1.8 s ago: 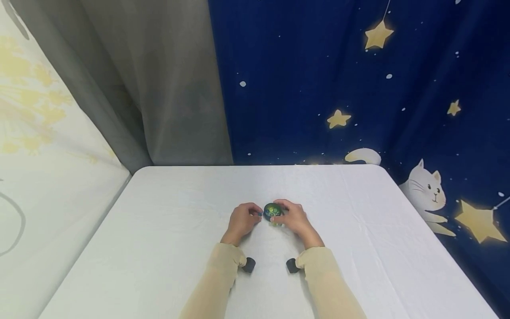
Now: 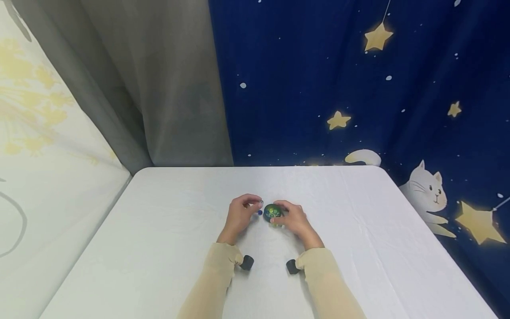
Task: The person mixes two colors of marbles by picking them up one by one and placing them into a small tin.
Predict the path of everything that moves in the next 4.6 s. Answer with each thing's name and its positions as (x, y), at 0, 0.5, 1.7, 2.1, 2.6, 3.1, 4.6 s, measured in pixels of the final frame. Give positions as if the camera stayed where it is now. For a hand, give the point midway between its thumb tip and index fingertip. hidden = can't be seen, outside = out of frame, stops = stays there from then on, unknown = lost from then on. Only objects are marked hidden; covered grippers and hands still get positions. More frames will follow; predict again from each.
left hand: (257, 202) (259, 201) (260, 201) (257, 208) (256, 212) (254, 213) (254, 217)

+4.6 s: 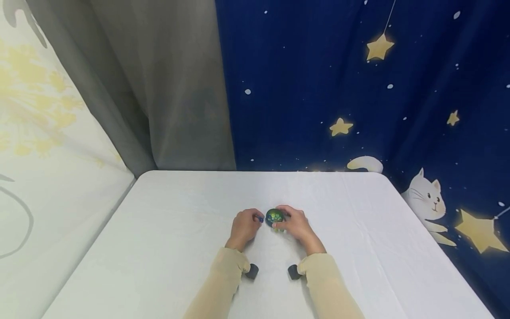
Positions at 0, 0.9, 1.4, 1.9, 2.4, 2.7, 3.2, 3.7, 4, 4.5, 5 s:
dark blue glass marble: (261, 219) (263, 210) (264, 207) (269, 205) hidden hidden hidden hidden hidden hidden hidden
left hand: (256, 221) (259, 211) (261, 208) (264, 206) (263, 206) (259, 208) (257, 213) stops

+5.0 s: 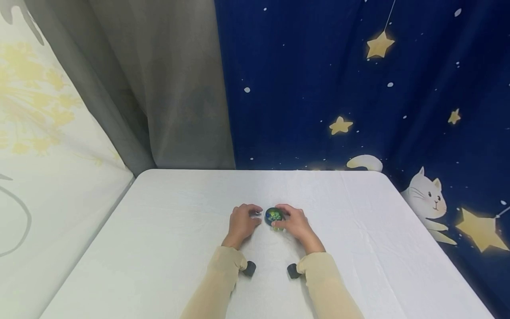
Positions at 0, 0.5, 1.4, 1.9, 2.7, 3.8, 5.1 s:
blue glass marble: (257, 214) (257, 211) (261, 203) (266, 204) hidden hidden hidden
left hand: (257, 215) (254, 211) (258, 204) (263, 204) (266, 205) (261, 212) (264, 230)

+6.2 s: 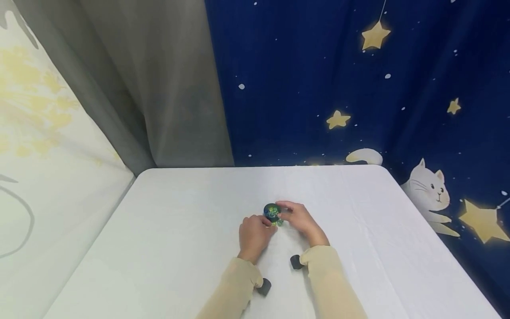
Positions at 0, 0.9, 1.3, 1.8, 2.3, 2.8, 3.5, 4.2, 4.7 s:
yellow-green glass marble: (274, 225) (276, 223) (276, 223) (275, 222) (273, 219) (270, 214) (271, 210) (269, 206) (269, 205)
left hand: (269, 228) (270, 227) (269, 227) (268, 226) (266, 221) (266, 216) (265, 211) (263, 207) (263, 206)

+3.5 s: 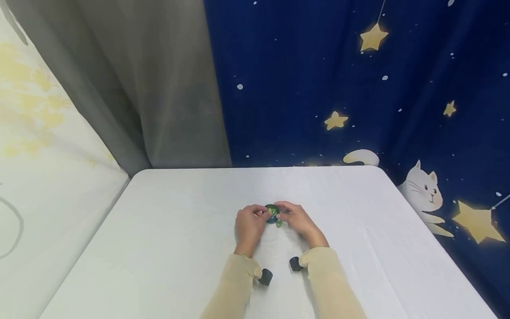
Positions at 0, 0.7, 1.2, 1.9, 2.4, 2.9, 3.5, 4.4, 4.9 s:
right hand: (272, 210) (271, 211) (271, 211) (271, 211) (271, 211) (274, 210) (278, 219) (277, 223) (277, 224)

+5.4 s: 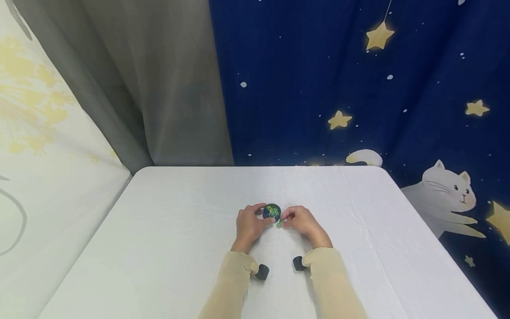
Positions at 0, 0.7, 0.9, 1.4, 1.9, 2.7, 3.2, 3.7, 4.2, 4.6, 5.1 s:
green glass marble: (282, 221) (282, 218) (283, 214) (282, 205) (279, 203) hidden hidden hidden hidden hidden hidden
right hand: (279, 223) (279, 220) (278, 217) (278, 206) (275, 204) (276, 210) (276, 222) (275, 226) stops

